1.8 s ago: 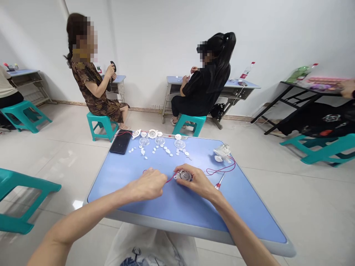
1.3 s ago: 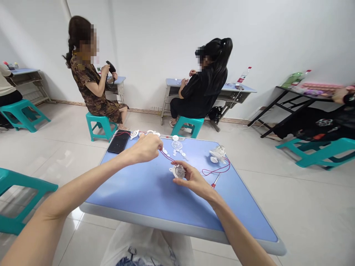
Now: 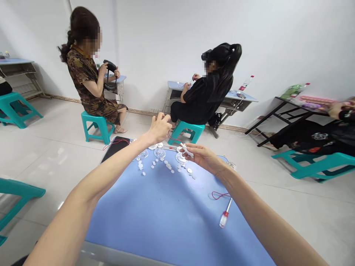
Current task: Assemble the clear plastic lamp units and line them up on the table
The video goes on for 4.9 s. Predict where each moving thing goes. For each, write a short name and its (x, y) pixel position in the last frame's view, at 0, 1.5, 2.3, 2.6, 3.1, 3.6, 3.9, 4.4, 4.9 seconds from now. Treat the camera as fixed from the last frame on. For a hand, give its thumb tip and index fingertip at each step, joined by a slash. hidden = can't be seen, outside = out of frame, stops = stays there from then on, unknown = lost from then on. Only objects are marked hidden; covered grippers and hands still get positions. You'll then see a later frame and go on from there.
round clear lamp unit with red cord: (186, 151) (170, 147) stops
left hand: (165, 130)/(167, 134) (159, 130)/(159, 134) (154, 134)/(156, 137) (155, 135)/(156, 139) (155, 135)/(160, 136) (163, 132)/(172, 126) (177, 157)/(189, 153) (195, 197)/(207, 194) (232, 191)/(220, 172)
right hand: (186, 148)/(180, 148) (169, 151)/(167, 143) (169, 152)/(166, 143) (169, 152)/(166, 143) (170, 153)/(166, 143) (172, 150)/(170, 138) (218, 152)/(217, 143) (223, 177)/(231, 169) (231, 182)/(229, 177)

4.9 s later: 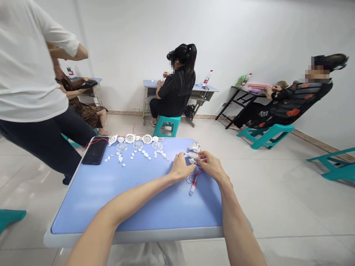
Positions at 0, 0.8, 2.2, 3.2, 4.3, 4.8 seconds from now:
round clear lamp unit with red cord: (194, 158) (193, 160) (175, 183) (164, 180) (163, 184) (159, 182)
left hand: (196, 166)/(187, 154) (198, 164)/(194, 157) (182, 186)/(176, 176) (172, 191)/(171, 172) (171, 194)/(169, 182) (166, 189)/(164, 180)
right hand: (197, 160)/(196, 157) (197, 175)/(209, 161) (201, 181)/(197, 178) (170, 184)/(166, 179) (169, 188)/(168, 184) (166, 191)/(164, 184)

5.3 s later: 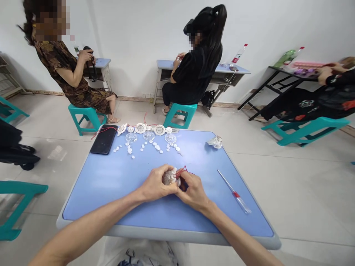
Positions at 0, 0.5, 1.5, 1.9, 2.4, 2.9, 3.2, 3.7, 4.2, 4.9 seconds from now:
left hand: (177, 186)/(178, 177) (177, 188)/(177, 179) (174, 185)/(177, 172) (175, 184)/(178, 173) (176, 185)/(177, 171) (177, 183)/(177, 168) (176, 184)/(177, 172) (175, 185)/(177, 171) (177, 182)/(176, 169) (181, 183)/(175, 168)
right hand: (176, 184)/(179, 185) (176, 184)/(180, 187) (176, 181)/(174, 178) (178, 181)/(174, 178) (178, 180)/(173, 177) (178, 180)/(173, 175) (178, 180)/(173, 177) (179, 180)/(172, 176) (178, 179)/(171, 176) (181, 178)/(176, 173)

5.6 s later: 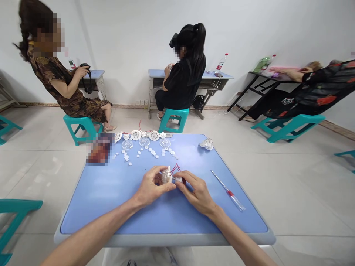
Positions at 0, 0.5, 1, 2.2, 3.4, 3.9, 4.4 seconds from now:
small white round cap: (177, 180) (189, 177) (187, 140) (181, 137) stops
left hand: (177, 186)/(170, 170) (180, 191)/(174, 172) (182, 197)/(176, 174) (178, 192)/(174, 173) (178, 190)/(173, 171) (177, 187)/(172, 170) (177, 187)/(169, 169)
right hand: (179, 182)/(174, 178) (187, 180)/(189, 178) (185, 142)/(186, 140) (181, 138)/(178, 134) (182, 138)/(180, 132) (197, 140)/(196, 138) (182, 177)/(177, 179)

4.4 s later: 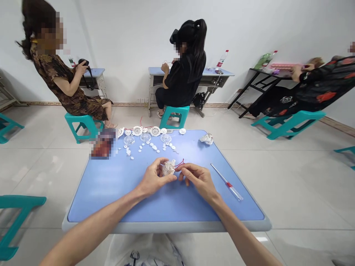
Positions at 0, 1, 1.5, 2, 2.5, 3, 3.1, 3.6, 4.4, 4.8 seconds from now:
round clear lamp unit with red cord: (169, 168) (170, 170) (171, 171) (172, 175) (173, 174) (175, 172) (175, 171) (180, 169) (178, 167) (177, 167)
screwdriver with clear and red handle: (228, 184) (228, 184) (228, 184) (228, 184) (228, 184) (228, 184) (228, 184) (228, 184) (222, 174) (217, 161)
left hand: (178, 178)/(170, 162) (176, 179)/(174, 161) (176, 180)/(174, 162) (176, 185)/(174, 163) (176, 183)/(174, 163) (179, 182)/(177, 163) (181, 181)/(179, 163) (188, 179)/(183, 161) (185, 178)/(181, 158) (183, 176)/(180, 159)
right hand: (182, 168)/(178, 171) (177, 174)/(176, 166) (178, 174)/(176, 166) (180, 181)/(177, 171) (179, 178)/(177, 169) (180, 178)/(179, 169) (182, 176)/(181, 169) (186, 174)/(184, 166) (225, 177)/(214, 177) (216, 159)/(207, 157)

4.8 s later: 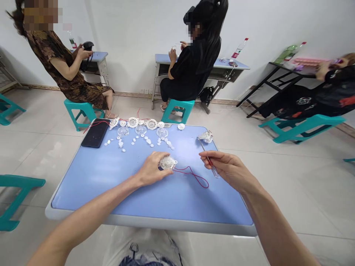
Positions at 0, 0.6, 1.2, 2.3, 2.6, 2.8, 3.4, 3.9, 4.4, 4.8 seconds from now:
screwdriver with clear and red handle: (210, 161) (210, 138) (199, 141) (189, 147) (189, 148) (189, 149) (187, 149) stops
right hand: (209, 159)/(200, 156) (205, 134)/(198, 140) (191, 142)/(208, 119) (184, 150)/(189, 137) (184, 151)/(188, 138) (184, 151)/(187, 138) (186, 150)/(185, 139) (183, 151)/(184, 138) (180, 150)/(182, 143) (182, 148)/(184, 142)

